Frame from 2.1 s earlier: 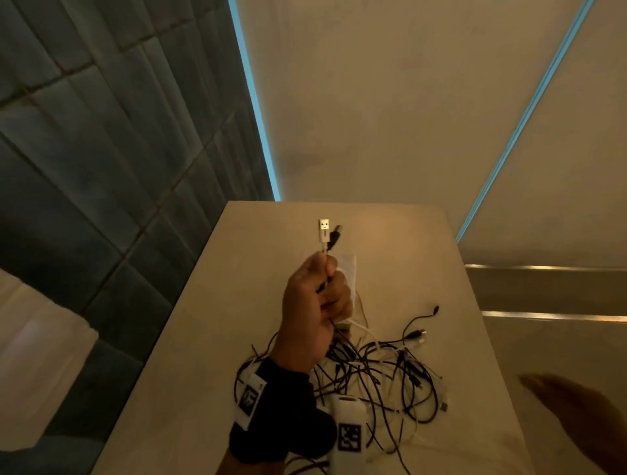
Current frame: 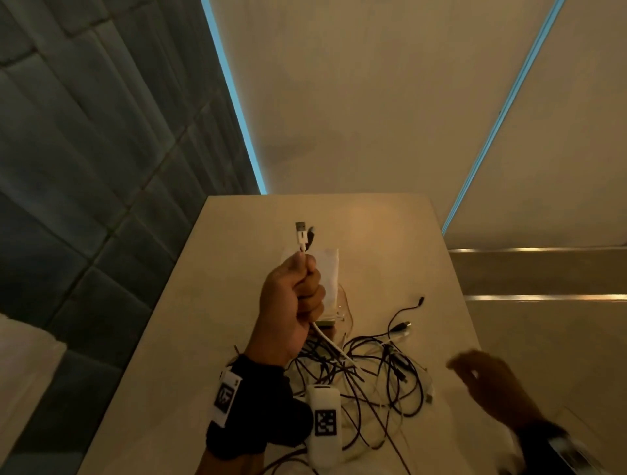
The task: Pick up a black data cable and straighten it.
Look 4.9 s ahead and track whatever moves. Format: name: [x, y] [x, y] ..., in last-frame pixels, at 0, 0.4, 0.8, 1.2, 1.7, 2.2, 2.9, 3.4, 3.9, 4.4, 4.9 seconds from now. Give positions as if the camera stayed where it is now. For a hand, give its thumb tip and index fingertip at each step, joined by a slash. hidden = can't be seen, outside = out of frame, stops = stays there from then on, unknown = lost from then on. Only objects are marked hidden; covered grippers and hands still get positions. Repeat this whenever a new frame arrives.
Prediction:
bunch of white and black cables: [315, 326] [316, 330] [318, 332] [307, 341] [299, 335] [279, 324] [233, 333] [252, 330] [246, 329] [203, 340] [229, 337]
black USB cable: [372, 339] [379, 336] [378, 314] [342, 313] [317, 295] [300, 312] [289, 320] [267, 304] [277, 326] [256, 331] [230, 319]
left hand: [302, 255]/[312, 270] [303, 262]/[314, 278] [310, 269]/[324, 280] [306, 263]/[310, 265] [288, 269]/[297, 269] [243, 250]/[265, 272] [185, 254]/[207, 276] [215, 253]/[234, 277] [206, 258]/[236, 266] [169, 265]/[185, 283] [191, 268]/[205, 285]
right hand: [456, 366]/[449, 368] [409, 337]/[400, 331] [385, 276]/[389, 273] [318, 266]/[313, 268] [326, 288]/[320, 301] [310, 310]/[317, 335] [319, 320]/[317, 337] [276, 299]/[276, 322] [290, 324]/[294, 346] [282, 326]/[284, 342] [238, 316]/[237, 327]

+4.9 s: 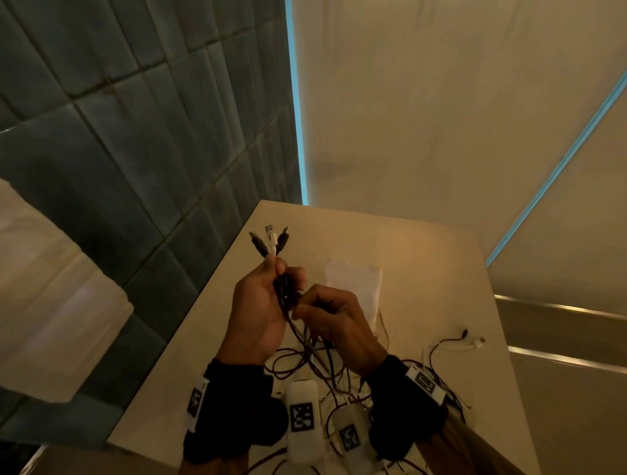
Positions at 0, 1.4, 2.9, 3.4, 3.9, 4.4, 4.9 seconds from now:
bunch of white and black cables: [292, 323] [268, 325] [277, 324] [258, 322] [251, 325] [281, 319] [256, 315]
black USB cable: [298, 306] [283, 285] [292, 279] [288, 315] [299, 292] [297, 275] [296, 314]
left hand: [268, 256]/[280, 272] [253, 260]/[265, 276] [249, 251]/[263, 265] [229, 244]/[237, 262] [224, 253]/[235, 268] [250, 242]/[265, 258] [224, 236]/[237, 256]
right hand: [301, 306]/[300, 315] [286, 285]/[284, 301] [279, 299]/[280, 309] [302, 322]/[304, 340] [321, 301]/[317, 312] [286, 293]/[289, 304] [318, 329]/[319, 347]

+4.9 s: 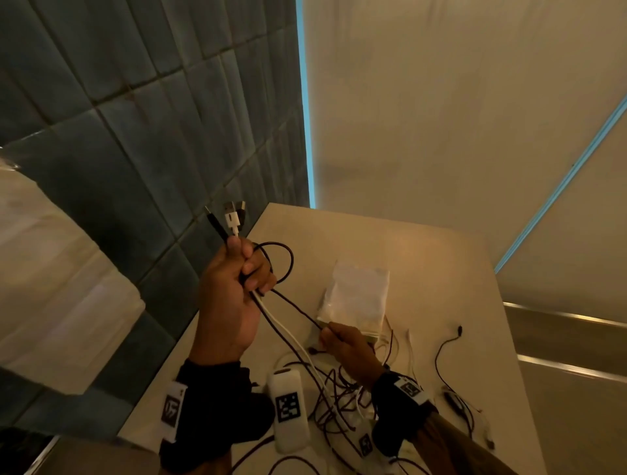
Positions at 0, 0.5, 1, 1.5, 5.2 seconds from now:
bunch of white and black cables: [266, 313] [271, 322] [284, 318] [265, 316] hidden
black USB cable: [304, 313] [318, 272] [310, 280] [299, 316] hidden
left hand: [237, 235]/[249, 255] [255, 256]/[266, 271] [261, 247]/[274, 264] [244, 245]/[251, 261] unknown
right hand: [325, 330]/[325, 348] [334, 289]/[329, 295] [297, 308]/[296, 315] [319, 324]/[318, 347] unknown

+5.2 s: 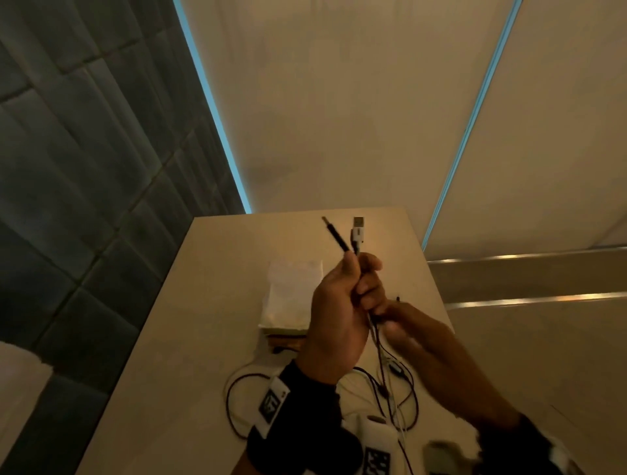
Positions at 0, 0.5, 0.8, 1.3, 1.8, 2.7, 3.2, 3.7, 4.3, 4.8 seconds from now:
bunch of white and black cables: hidden [309, 297] [309, 295] [333, 307] [330, 308] [331, 309] [301, 322] [261, 327] [282, 309] [262, 329]
thin black cable with small plug: [384, 349] [384, 349] [384, 349] [380, 326] [373, 313] [339, 308] [323, 340] [303, 336] [292, 296] [282, 296]

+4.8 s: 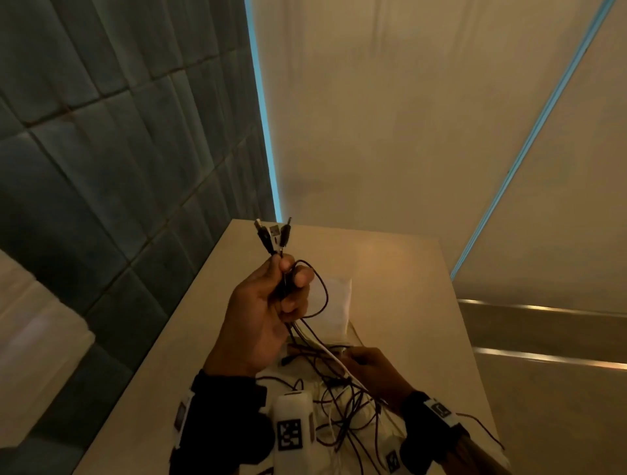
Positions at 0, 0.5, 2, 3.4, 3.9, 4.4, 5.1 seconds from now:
bunch of white and black cables: [304, 333] [281, 336] [265, 337] hidden [337, 315] [323, 338] [352, 362]
thin black cable with small plug: [323, 306] [324, 315] [316, 345] hidden hidden hidden hidden
black cable with silver-black plug: [415, 408] [415, 408] [415, 408] [415, 408] [415, 408] [415, 408] [408, 345]
left hand: [278, 258]/[286, 272] [264, 275]/[271, 283] [242, 260]/[250, 272] unknown
right hand: [338, 357]/[343, 375] [344, 321]/[344, 330] [346, 340]/[346, 352] unknown

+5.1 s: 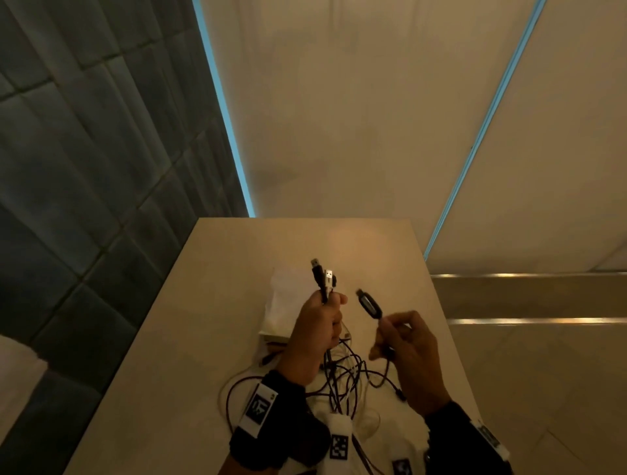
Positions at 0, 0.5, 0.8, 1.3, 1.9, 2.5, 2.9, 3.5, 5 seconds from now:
bunch of white and black cables: [330, 357] [325, 336] [311, 345] [287, 355] [281, 342] [272, 345] [247, 351] [255, 347] [255, 359]
black cable with silver-black plug: [384, 333] [333, 318] [324, 336] [312, 358] [297, 300] [300, 346] [298, 362] [279, 302] [277, 307]
left hand: [334, 294]/[346, 302] [320, 268]/[335, 295] [300, 263]/[310, 289] [268, 265]/[276, 290] [269, 270]/[301, 282] [245, 258]/[262, 278] [212, 257]/[229, 276] [234, 265]/[255, 288] [238, 274]/[259, 291]
right hand: [386, 324]/[386, 328] [341, 322]/[337, 341] [324, 331]/[329, 355] [321, 359]/[326, 379] [303, 302]/[304, 321] [304, 347]/[311, 366] [314, 364]/[319, 381] [284, 309]/[291, 320] [285, 311]/[287, 320]

